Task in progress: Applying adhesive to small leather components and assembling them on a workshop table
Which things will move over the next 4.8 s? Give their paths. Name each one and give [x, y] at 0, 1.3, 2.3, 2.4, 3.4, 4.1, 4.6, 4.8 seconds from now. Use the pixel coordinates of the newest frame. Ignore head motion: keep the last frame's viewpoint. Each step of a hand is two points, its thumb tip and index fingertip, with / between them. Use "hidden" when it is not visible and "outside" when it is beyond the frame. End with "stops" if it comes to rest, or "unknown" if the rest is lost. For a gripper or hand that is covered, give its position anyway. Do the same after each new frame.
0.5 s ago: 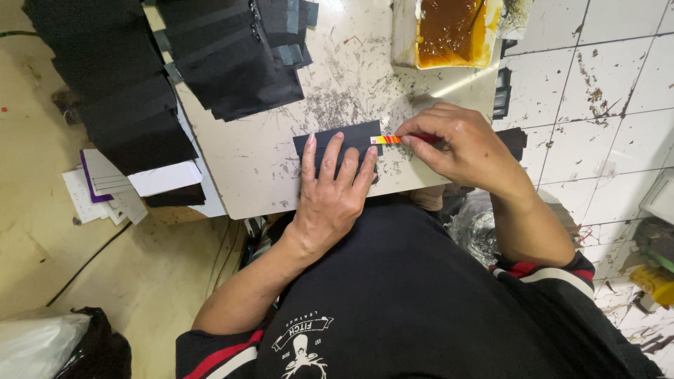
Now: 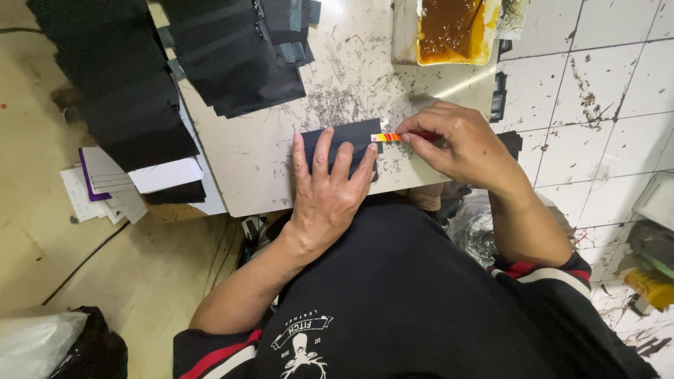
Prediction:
red and yellow flat strip tool: [405, 137] [338, 151] stops
left hand: [371, 169]/[373, 149] [299, 174]/[300, 161] [297, 164]/[292, 156] [298, 163]/[292, 153] [295, 170]/[292, 166] [312, 183]/[302, 162] stops
right hand: [404, 138]/[400, 136] [326, 155]/[322, 148] stops

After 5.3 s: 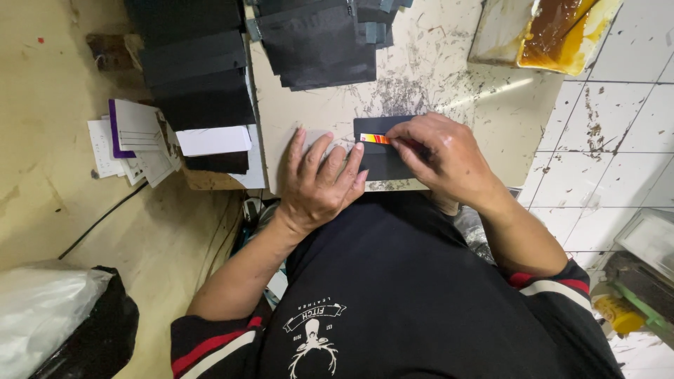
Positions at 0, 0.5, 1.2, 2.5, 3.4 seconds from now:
red and yellow flat strip tool: [394, 141] [459, 131] [464, 137] [485, 124] [485, 124]
left hand: [364, 171]/[360, 148] [385, 183]/[382, 155] [443, 176]/[437, 145] [379, 188]/[367, 151] [381, 189]/[376, 150]
right hand: [395, 143]/[388, 138] [465, 135]/[461, 130] [473, 133]/[465, 133] [437, 169]/[440, 143] [429, 180]/[440, 144]

